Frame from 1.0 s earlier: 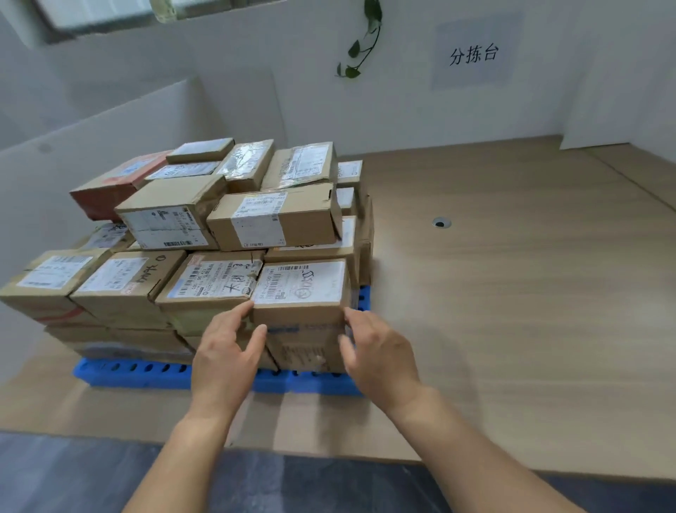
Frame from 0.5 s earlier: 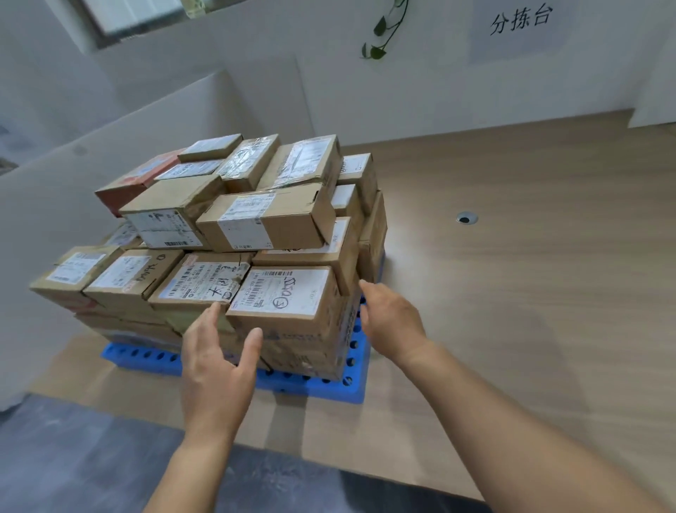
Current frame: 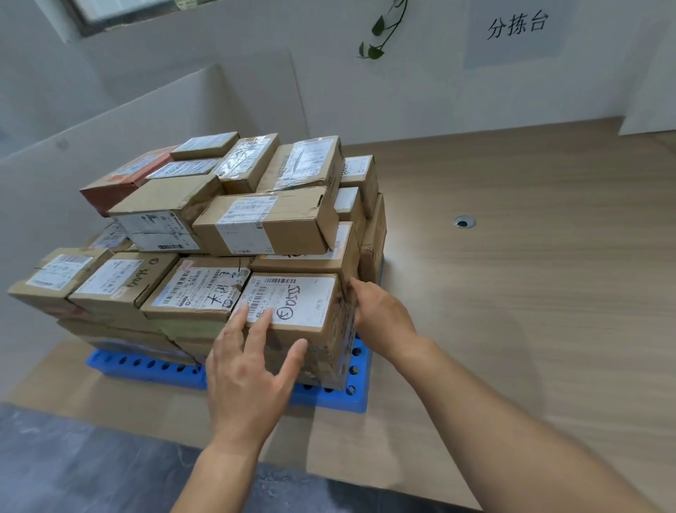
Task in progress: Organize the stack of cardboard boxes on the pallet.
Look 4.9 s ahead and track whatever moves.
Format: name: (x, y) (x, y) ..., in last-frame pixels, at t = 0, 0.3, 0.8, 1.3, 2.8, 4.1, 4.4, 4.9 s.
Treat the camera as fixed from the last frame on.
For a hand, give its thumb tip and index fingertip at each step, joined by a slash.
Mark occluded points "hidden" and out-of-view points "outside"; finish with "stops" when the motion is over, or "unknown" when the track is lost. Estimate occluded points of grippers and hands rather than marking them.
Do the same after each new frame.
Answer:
left hand: (304, 342)/(270, 312) (324, 283)/(291, 254) (339, 225)/(295, 186) (320, 233)/(300, 199) (337, 196)/(299, 174) (308, 304)/(268, 276) (197, 338)/(178, 300) (151, 324)/(169, 294)
right hand: (355, 298)/(345, 296) (387, 278)/(383, 282) (376, 233)/(376, 243) (369, 237)/(370, 230) (381, 197)/(383, 188) (349, 254)/(353, 231) (263, 297)/(266, 266) (254, 324)/(253, 297)

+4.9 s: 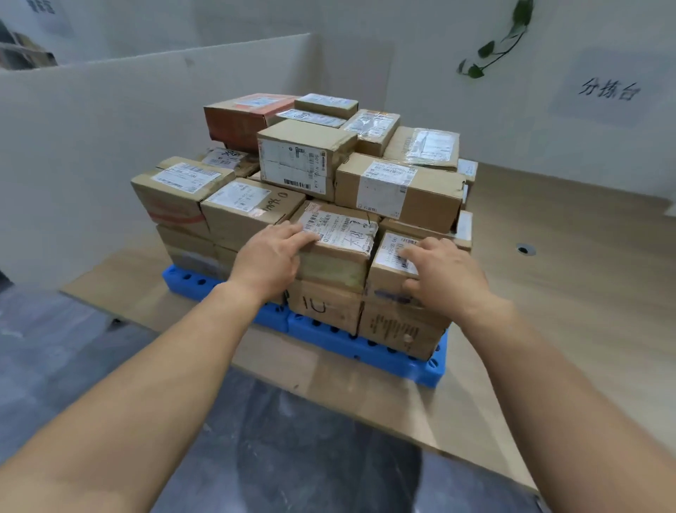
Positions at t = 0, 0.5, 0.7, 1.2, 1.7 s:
left hand: (296, 250)/(316, 228) (287, 246)/(305, 229) (280, 250)/(301, 236) (284, 243)/(302, 236) (213, 205)/(217, 172)
right hand: (403, 276)/(398, 252) (352, 256)/(353, 230) (357, 253)/(357, 238) (354, 255)/(360, 254) (272, 222)/(284, 202)

